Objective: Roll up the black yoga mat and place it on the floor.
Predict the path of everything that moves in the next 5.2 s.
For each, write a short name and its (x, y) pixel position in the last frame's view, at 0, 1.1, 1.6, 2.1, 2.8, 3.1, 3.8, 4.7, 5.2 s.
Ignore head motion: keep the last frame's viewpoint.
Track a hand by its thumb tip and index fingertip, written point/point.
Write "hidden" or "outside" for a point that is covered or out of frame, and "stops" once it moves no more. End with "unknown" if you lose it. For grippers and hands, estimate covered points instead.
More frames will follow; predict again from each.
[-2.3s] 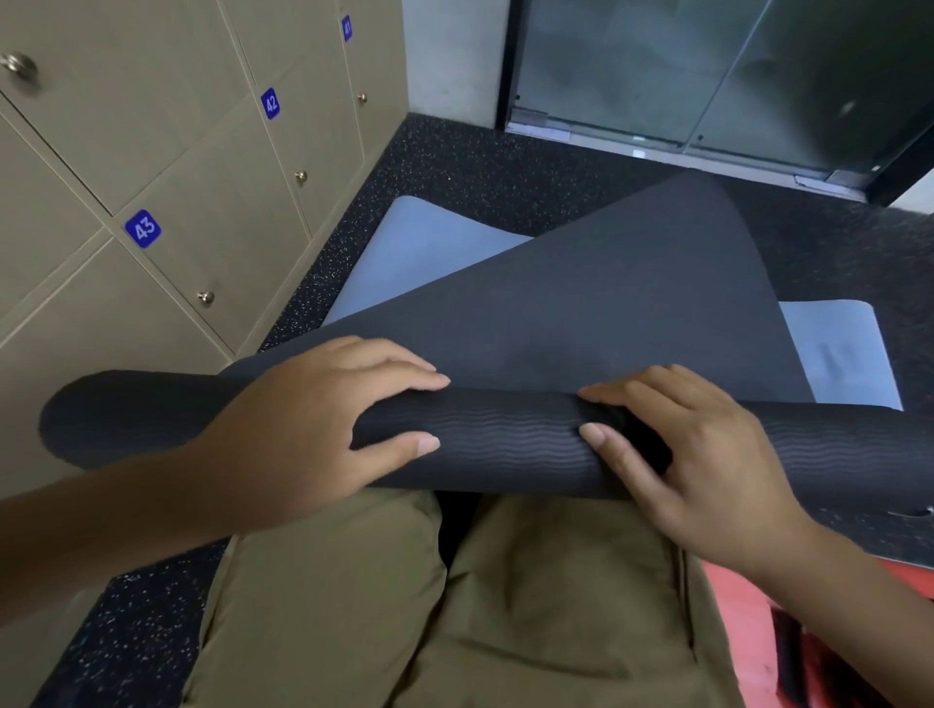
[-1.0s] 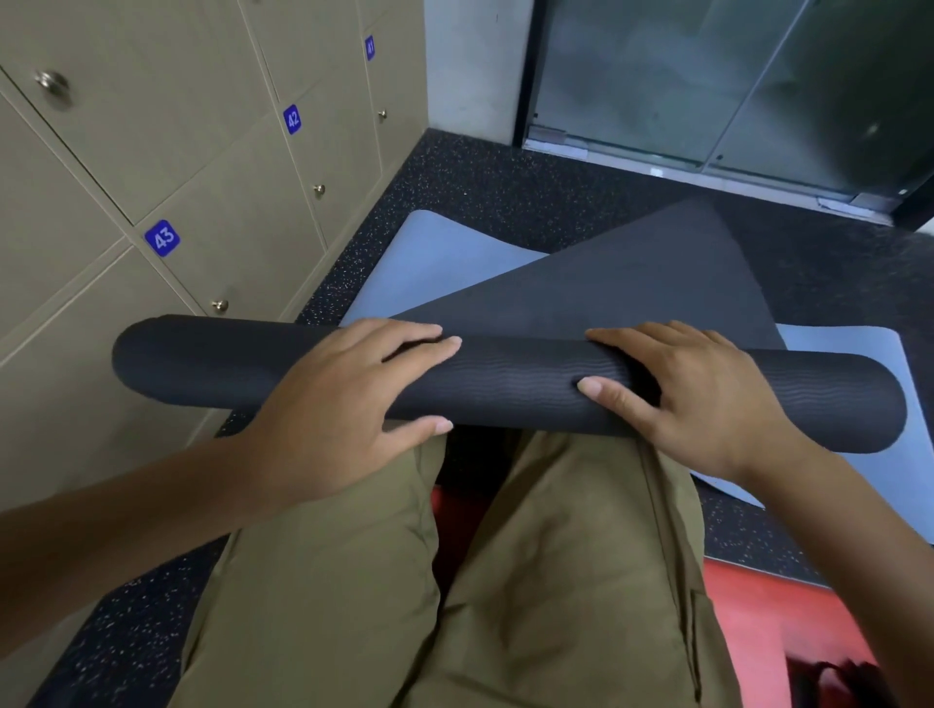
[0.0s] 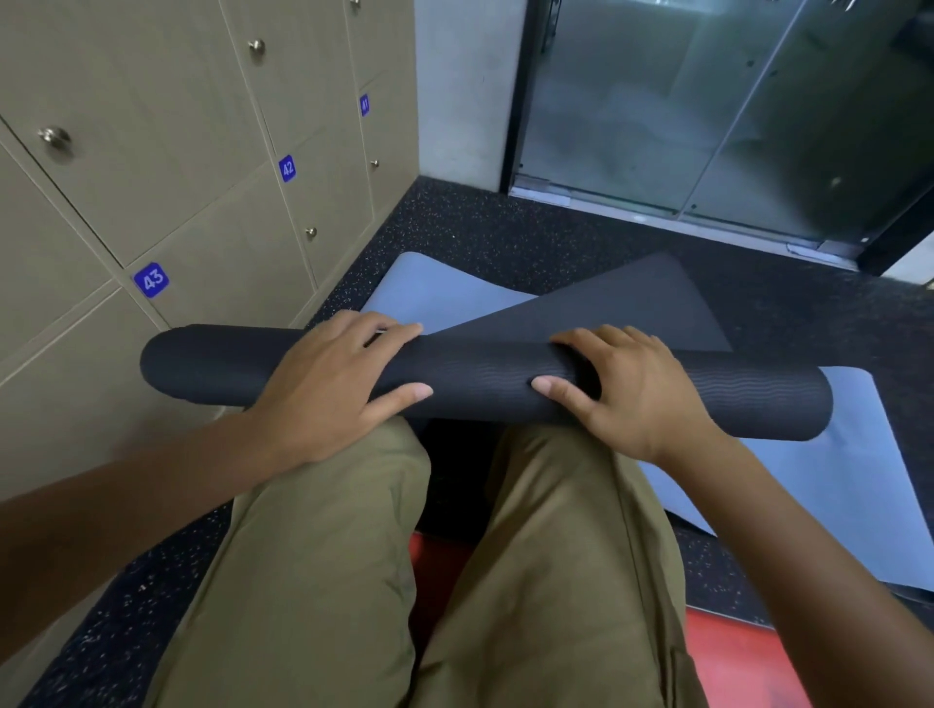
black yoga mat: (485, 374) (496, 347) (511, 337) (528, 152) (526, 207) (510, 373) outside (478, 691) (477, 615)
left hand: (426, 384)/(411, 327) (446, 389)/(436, 311) (447, 372)/(438, 308) (467, 168)/(462, 64) (398, 255)/(374, 82) (336, 487)/(338, 265) outside/(330, 633) outside/(430, 633) (375, 666)/(422, 552)
right hand: (541, 377)/(560, 350) (532, 369)/(549, 332) (546, 374)/(557, 316) (592, 193)/(628, 102) (631, 294)/(680, 127) (642, 499)/(701, 275) outside/(579, 691) outside/(521, 631) (573, 640)/(570, 563)

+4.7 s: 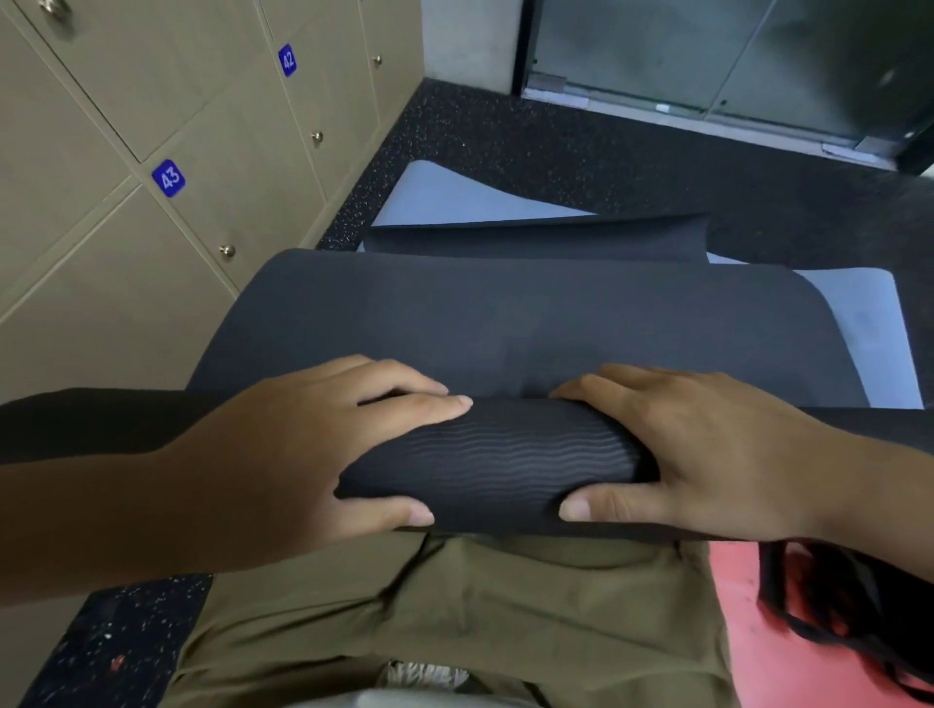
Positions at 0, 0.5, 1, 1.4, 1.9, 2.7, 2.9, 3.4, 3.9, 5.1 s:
black yoga mat: (514, 431) (510, 387) (508, 346) (506, 316) (505, 291) (508, 259) (508, 251) (504, 239) (512, 220) (524, 165)
left hand: (433, 513)/(472, 399) (431, 408)/(461, 345) (440, 408)/(461, 327) (445, 339)/(461, 270) (443, 309)/(448, 262) (459, 301)/(457, 211) (459, 281)/(456, 201) (478, 289)/(453, 194) (484, 242)/(459, 203) (475, 190)/(476, 109)
right hand: (562, 507)/(546, 406) (592, 399)/(589, 360) (563, 288)/(562, 318) (577, 314)/(579, 290) (560, 292)/(574, 258) (570, 261)/(587, 220) (567, 244)/(583, 214) (555, 184)/(565, 210) (549, 237)/(571, 174) (589, 216)/(592, 100)

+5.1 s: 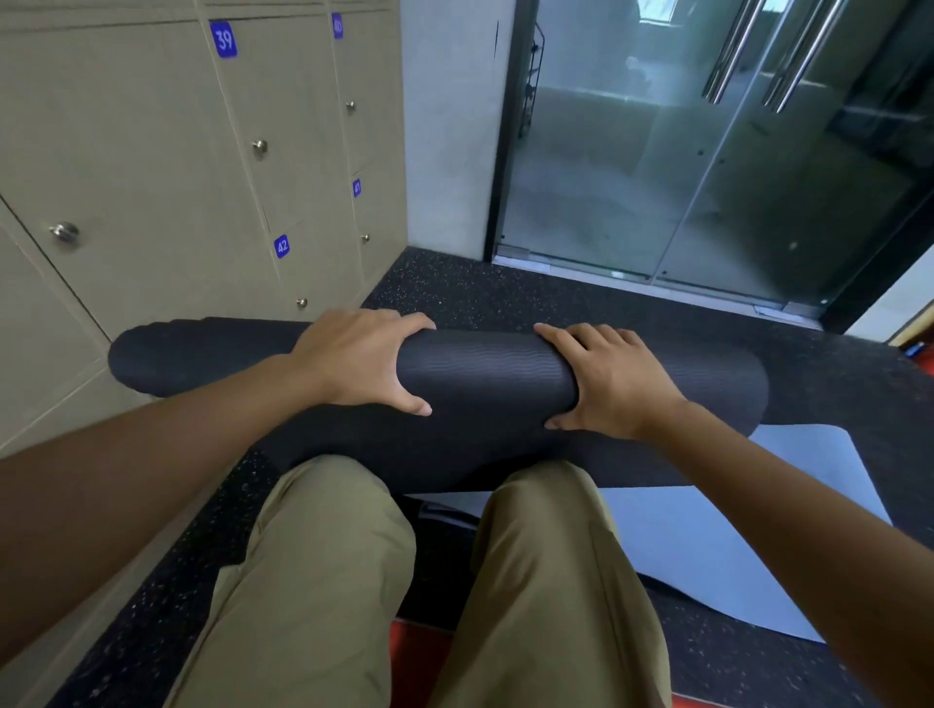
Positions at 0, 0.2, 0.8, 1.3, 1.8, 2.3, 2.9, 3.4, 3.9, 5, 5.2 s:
black yoga mat: (482, 382) (484, 357) (514, 576) outside outside (479, 698) (479, 654) (470, 599) (468, 536) (482, 458) (485, 444)
left hand: (432, 412)/(436, 334) (431, 393)/(435, 303) (376, 697)/(400, 458) outside outside/(403, 645) outside/(464, 617) (412, 593)/(463, 512) (442, 471)/(475, 423) (439, 432)/(476, 432) (465, 528)/(467, 407) (471, 484)/(464, 410)
right hand: (547, 429)/(542, 325) (563, 414)/(565, 300) (666, 652)/(685, 479) outside/(601, 702) outside/(571, 666) outside/(572, 613) (566, 649)/(564, 602) (545, 576)/(563, 537) (510, 542)/(560, 489) (565, 484)/(591, 449) (550, 472)/(578, 429)

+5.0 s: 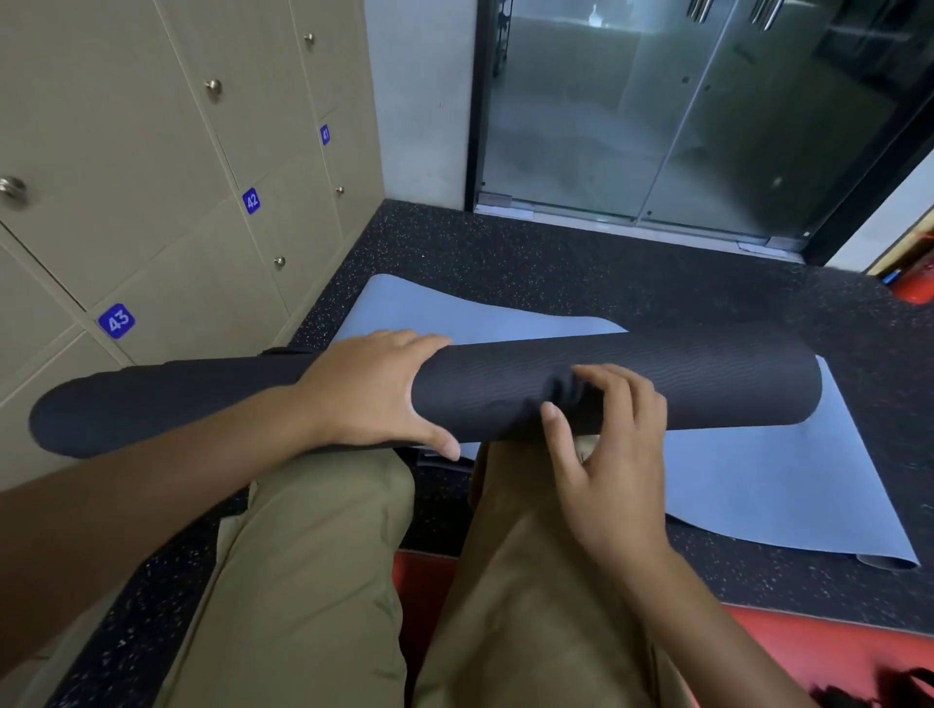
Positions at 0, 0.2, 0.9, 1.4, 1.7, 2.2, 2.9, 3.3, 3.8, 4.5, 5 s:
black yoga mat: (474, 390) (479, 377) (500, 331) (510, 171) (451, 151) (366, 276) (354, 295) (378, 295) (400, 365) (375, 368) (203, 328)
left hand: (462, 456)/(457, 344) (465, 415)/(454, 348) (465, 383)/(449, 307) (480, 268)/(458, 144) (397, 254)/(399, 236) (336, 243)/(269, 171) (342, 230)/(351, 203) (386, 224)/(386, 240) (412, 324)/(393, 314) (377, 357)/(364, 317) (170, 305)/(154, 271)
right hand: (556, 407)/(580, 373) (542, 398)/(567, 357) (561, 342)/(642, 306) (515, 151)/(559, 166) (407, 242)/(460, 196) (350, 380)/(373, 313) (342, 422)/(348, 335) (345, 400)/(376, 317) (369, 437)/(391, 378) (360, 445)/(373, 388) (305, 414)/(317, 376)

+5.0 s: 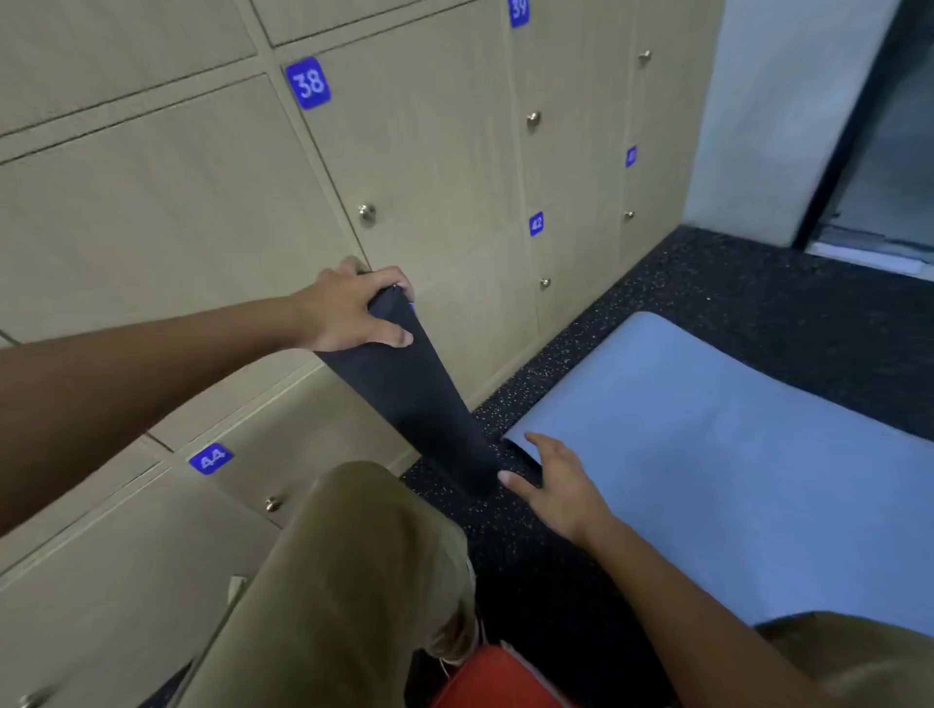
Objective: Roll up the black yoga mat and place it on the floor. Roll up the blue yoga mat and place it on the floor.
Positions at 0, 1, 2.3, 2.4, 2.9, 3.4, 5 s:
black yoga mat: (412, 391) (89, 624) (95, 633) (90, 633) (13, 587) hidden hidden
blue yoga mat: (752, 467) (752, 467) (752, 467) (752, 467) (752, 467) (752, 467) (828, 367)
left hand: (413, 339)/(413, 303) (103, 541)/(92, 514) (110, 531)/(89, 484) (116, 527)/(101, 481) (377, 458)/(379, 430) (531, 453)/(527, 443) (656, 383)/(702, 382)
right hand: (502, 470)/(529, 429) (471, 489)/(479, 468) (465, 500)/(472, 476) (465, 499)/(472, 475) (498, 497)/(505, 472) (602, 523)/(612, 496) outside

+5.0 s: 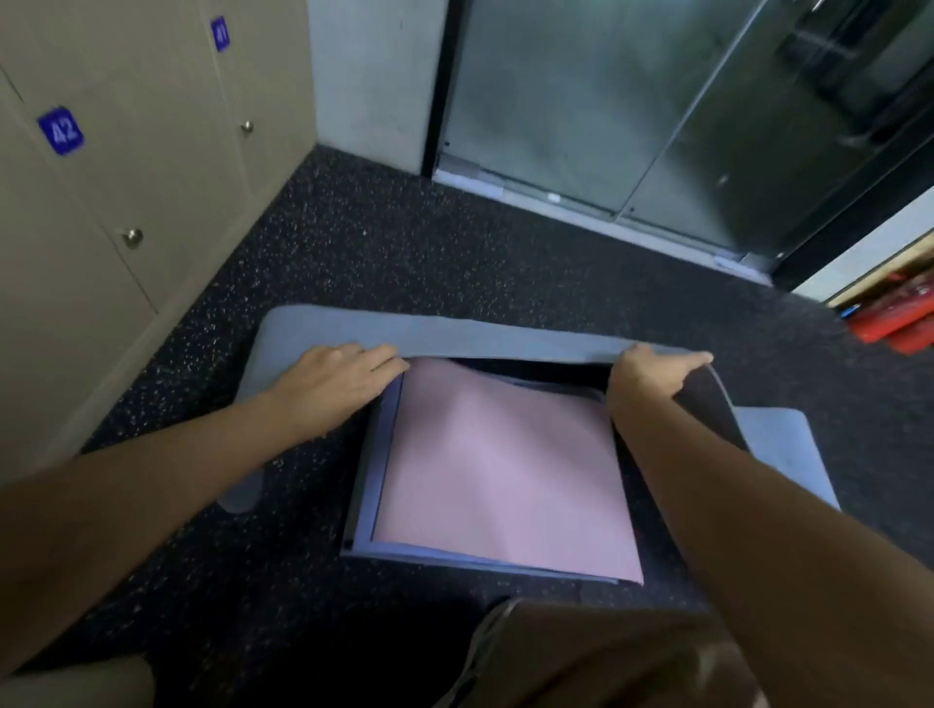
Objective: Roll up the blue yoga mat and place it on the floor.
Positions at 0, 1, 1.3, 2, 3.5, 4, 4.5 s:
left hand: (335, 380)/(388, 363) outside outside outside unknown
right hand: (647, 352)/(703, 365) (157, 239)/(175, 327) outside/(413, 672) (520, 538)/(605, 525) unknown

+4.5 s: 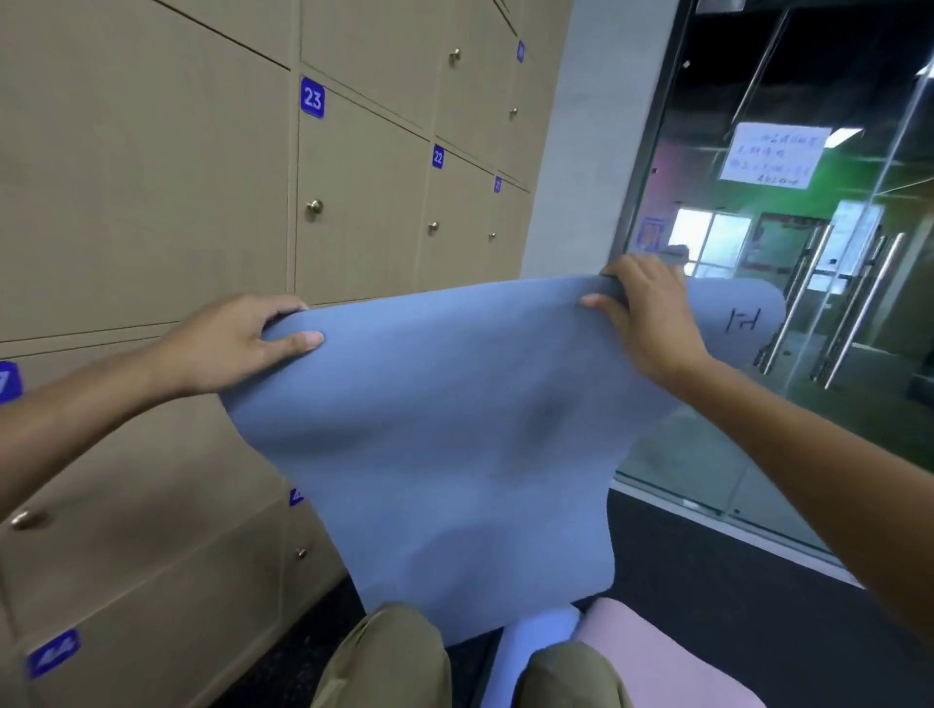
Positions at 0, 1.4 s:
blue yoga mat: (467, 438) outside
left hand: (321, 335)/(313, 342) outside
right hand: (590, 291)/(608, 291) outside

